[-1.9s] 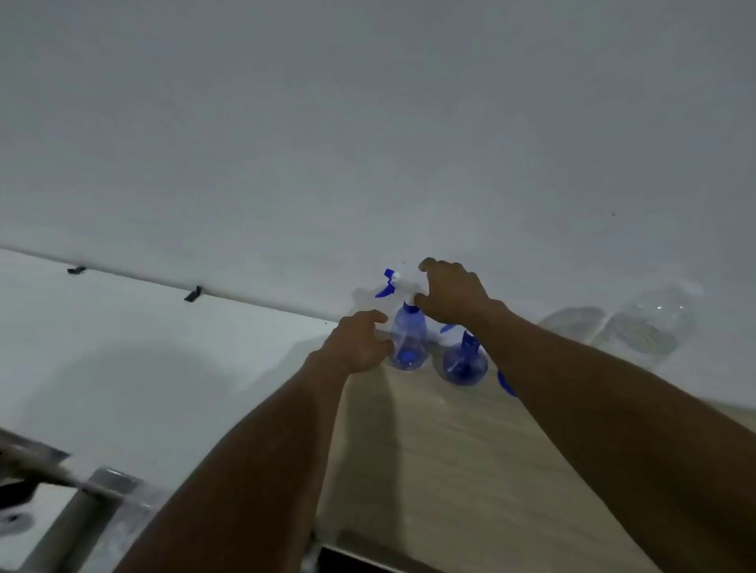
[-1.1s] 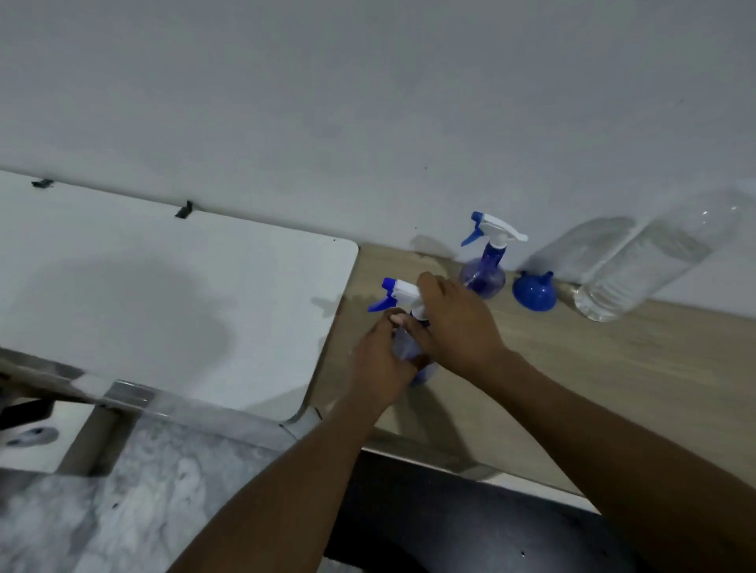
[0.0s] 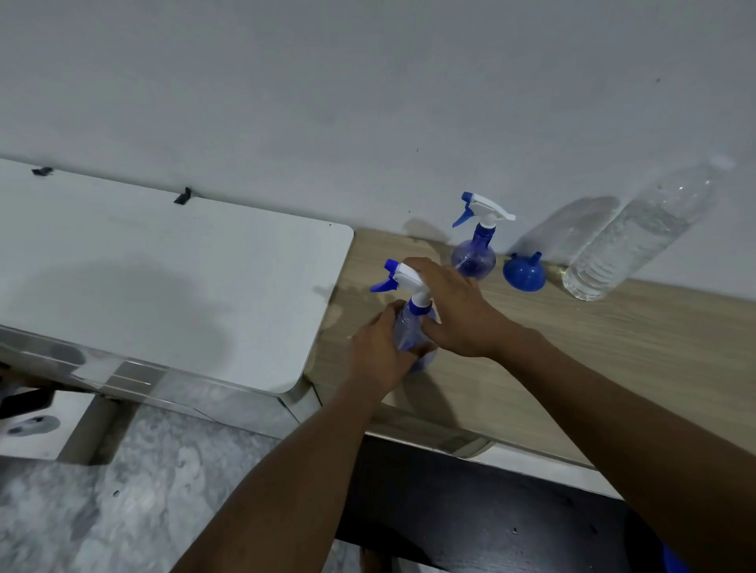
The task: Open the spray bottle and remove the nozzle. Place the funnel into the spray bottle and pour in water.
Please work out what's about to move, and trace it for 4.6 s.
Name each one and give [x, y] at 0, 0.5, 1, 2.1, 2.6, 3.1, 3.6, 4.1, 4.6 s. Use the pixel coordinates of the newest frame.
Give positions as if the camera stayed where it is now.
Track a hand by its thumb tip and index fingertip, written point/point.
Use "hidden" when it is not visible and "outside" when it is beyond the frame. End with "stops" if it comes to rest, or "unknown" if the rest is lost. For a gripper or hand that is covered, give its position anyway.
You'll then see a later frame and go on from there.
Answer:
tapered blue spray bottle: [413, 334] [415, 335] [417, 332] [417, 333] [427, 324] [449, 325] stops
white spray nozzle with dark blue trigger: [406, 279] [409, 280] [458, 193] [462, 361] [480, 367] stops
blue plastic funnel: [524, 272] [524, 272] [524, 272] [524, 272] [519, 268] [528, 304] [519, 245] [474, 260] [478, 282]
left hand: [425, 339]/[405, 312] [425, 341]/[408, 319] [436, 347]/[415, 310] [439, 350]/[414, 309] [448, 338]/[426, 299] [472, 340]/[450, 301] [477, 339]/[454, 303] [479, 336]/[447, 300] [469, 345]/[439, 299]
right hand: [411, 324]/[404, 269] [413, 320]/[404, 275] [464, 204]/[457, 212] [459, 380]/[466, 354] [508, 281]/[517, 258] [524, 296]/[531, 287] [517, 228]/[519, 221] [472, 282]/[498, 269] [470, 324]/[491, 269]

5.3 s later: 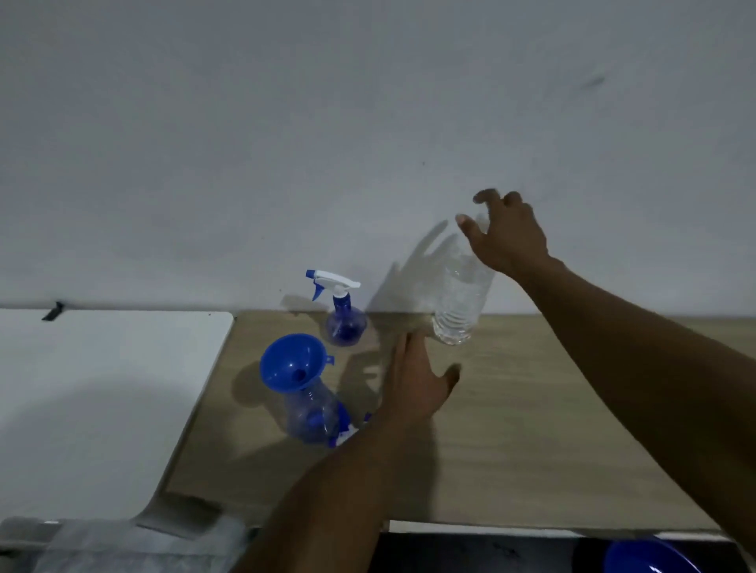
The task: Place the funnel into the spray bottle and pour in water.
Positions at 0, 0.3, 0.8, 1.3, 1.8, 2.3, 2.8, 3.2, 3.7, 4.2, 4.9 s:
tapered blue spray bottle: [311, 412] [311, 412] [311, 412] [311, 412] [311, 412] [311, 412] [311, 412] [307, 405] [320, 403] stops
large clear water bottle: [465, 284] [470, 285] [454, 363] [436, 369] [438, 377] [435, 376] [431, 376] [428, 381] [430, 390] [439, 389] [442, 384]
white bottle cap: [478, 237] [476, 243] [479, 295] [451, 312] [503, 321] [482, 419] [481, 439] stops
left hand: [460, 366]/[433, 334] [504, 316]/[456, 273] [495, 374]/[438, 317] [471, 397]/[430, 332] [472, 413]/[427, 345] [465, 434]/[415, 358] [330, 450]/[304, 460] [330, 408]/[301, 382] [328, 400]/[307, 392] stops
right hand: [461, 219]/[480, 202] [456, 242]/[480, 238] [447, 291]/[479, 292] [431, 327]/[456, 304] [497, 334]/[494, 310] [477, 439]/[481, 399] [407, 387]/[429, 341] [394, 390]/[401, 324] [386, 396]/[374, 332] [386, 390]/[368, 327] [388, 386]/[368, 325]

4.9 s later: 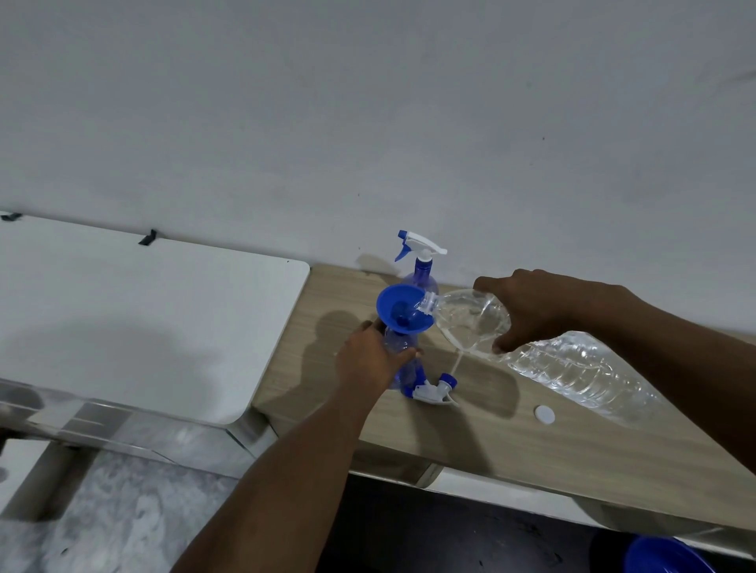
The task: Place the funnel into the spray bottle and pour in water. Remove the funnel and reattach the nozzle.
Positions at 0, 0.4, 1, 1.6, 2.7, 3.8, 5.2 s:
tapered blue spray bottle: [402, 352] [403, 352] [403, 352] [401, 355] [406, 366] [376, 349] [376, 351]
white spray nozzle with dark blue trigger: [431, 392] [431, 392] [431, 392] [431, 392] [431, 392] [431, 392] [427, 377]
blue plastic funnel: [405, 308] [405, 308] [405, 308] [405, 308] [400, 306] [403, 320] [418, 353]
large clear water bottle: [537, 352] [541, 350] [541, 351] [511, 309] [518, 300] stops
left hand: [419, 348]/[393, 337] [419, 348]/[393, 337] [421, 346]/[393, 338] [418, 346]/[388, 337] [419, 347]/[394, 336] [394, 347]/[373, 318] [393, 352]/[372, 320]
right hand: [487, 345]/[468, 288] [491, 345]/[469, 286] [493, 347]/[477, 290] [491, 308]/[534, 272] [383, 332]/[393, 265] [418, 312]/[411, 313] [433, 393]/[434, 373]

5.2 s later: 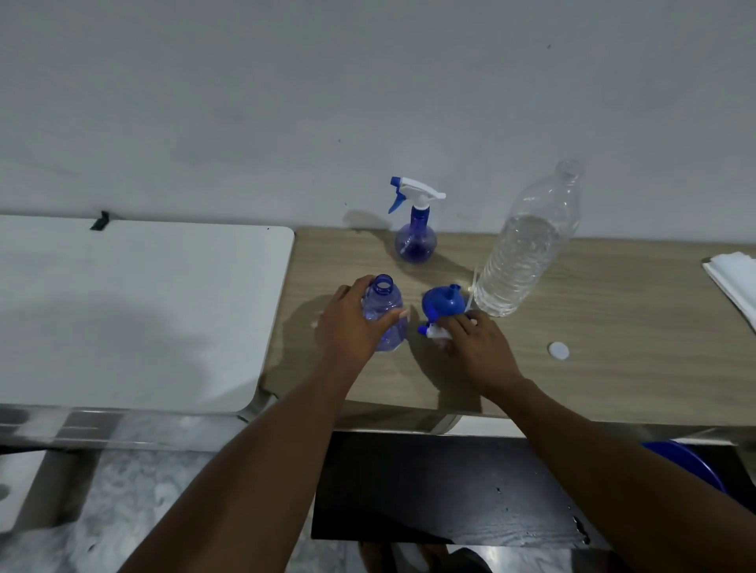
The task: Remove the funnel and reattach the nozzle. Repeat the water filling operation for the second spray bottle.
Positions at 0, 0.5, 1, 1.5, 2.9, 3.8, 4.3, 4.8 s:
tapered blue spray bottle: [385, 312] [386, 312] [385, 311] [385, 312] [390, 322] [452, 381] [549, 436] [522, 424]
white spray nozzle with dark blue trigger: [439, 331] [441, 207] [390, 155] [369, 188] [376, 263] [453, 312] [500, 356] [462, 338]
left hand: [405, 311]/[376, 280] [406, 311]/[378, 280] [410, 308]/[381, 281] [410, 311]/[381, 279] [392, 316]/[381, 308] [480, 384]/[452, 365] [387, 388]/[352, 365] [349, 363]/[331, 339]
right hand: [447, 346]/[446, 325] [451, 198]/[444, 201] [407, 138]/[397, 142] [379, 177]/[372, 181] [372, 293]/[380, 263] [427, 345]/[433, 316] [484, 374]/[481, 376] [447, 354]/[454, 362]

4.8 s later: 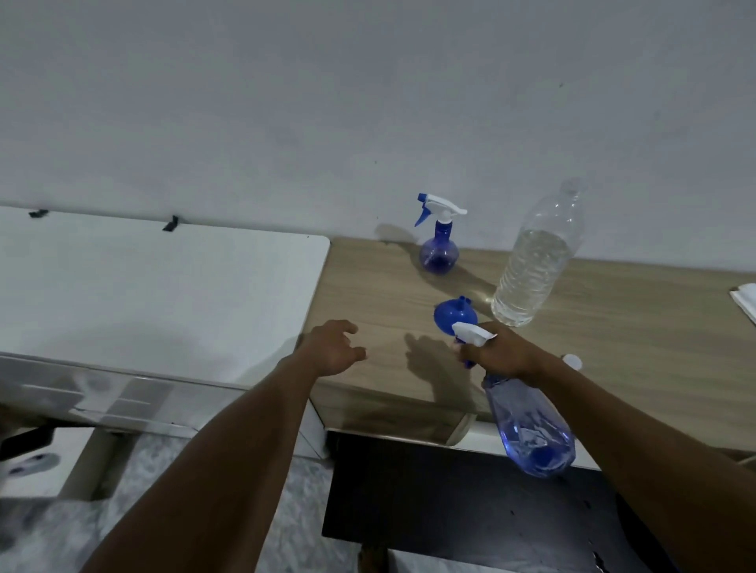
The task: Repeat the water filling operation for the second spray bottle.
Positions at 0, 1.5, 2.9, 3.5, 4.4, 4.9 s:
tapered blue spray bottle: [529, 425] [379, 239] stops
white spray nozzle with dark blue trigger: [472, 334] [373, 187] stops
round blue spray bottle: [439, 253] [439, 253] [393, 337] stops
white spray nozzle with light blue trigger: [441, 208] [441, 208] [382, 292] [383, 292] [391, 270] [419, 200]
left hand: [370, 353]/[355, 333] [357, 281]/[348, 262] [395, 348]/[388, 325] [399, 352]/[386, 323] [400, 353]/[385, 320] [401, 357]/[392, 324]
right hand: [459, 349]/[465, 358] [398, 158]/[413, 163] [376, 322]/[388, 290] [381, 322]/[387, 287] [391, 292]/[392, 276] [428, 179]/[416, 212]

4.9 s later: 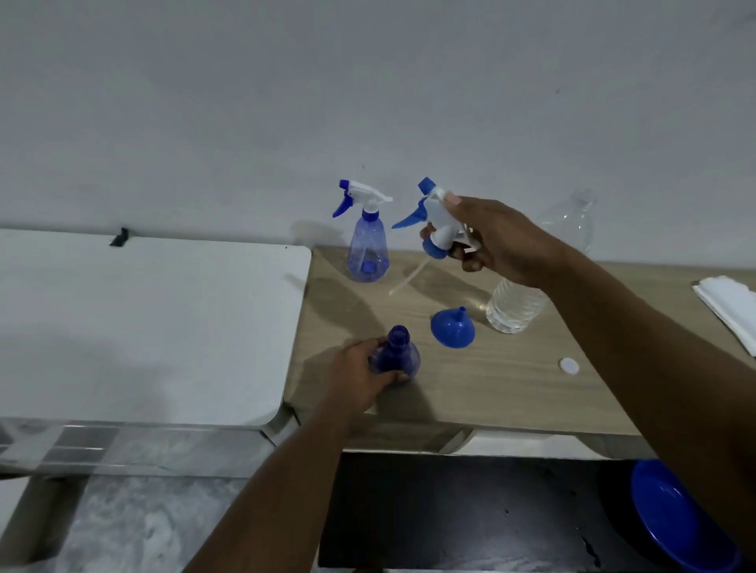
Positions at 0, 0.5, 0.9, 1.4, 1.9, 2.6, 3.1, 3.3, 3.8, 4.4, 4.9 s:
round blue spray bottle: [396, 356] [396, 359] [393, 363] [414, 361] [424, 362] [426, 365] [434, 364] [436, 364] [443, 367] [435, 363] [430, 362]
white spray nozzle with light blue trigger: [441, 216] [412, 306] [405, 334] stops
blue plastic funnel: [452, 327] [452, 327] [453, 332] [454, 337] [458, 288] [438, 320] [431, 320] stops
large clear water bottle: [541, 262] [541, 262] [541, 262] [541, 262] [541, 262] [541, 262] [541, 262] [541, 262] [541, 273] [553, 343] [567, 348]
left hand: [411, 379]/[394, 342] [407, 383]/[390, 344] [405, 384]/[390, 347] [425, 386]/[415, 340] [434, 383]/[422, 340] [436, 381]/[426, 347] [455, 380]/[424, 340] [448, 378]/[429, 355] [457, 383]/[441, 358] [437, 374]/[432, 354] [438, 370]/[422, 346]
right hand: [449, 193]/[430, 228] [410, 315]/[417, 306] [415, 340]/[410, 319] [460, 356]/[463, 322] [452, 286]/[467, 267] [439, 354]/[459, 311] [533, 312]/[578, 288] [537, 283]/[583, 249] [527, 271]/[548, 253] [525, 341]/[507, 287] [529, 343]/[499, 294]

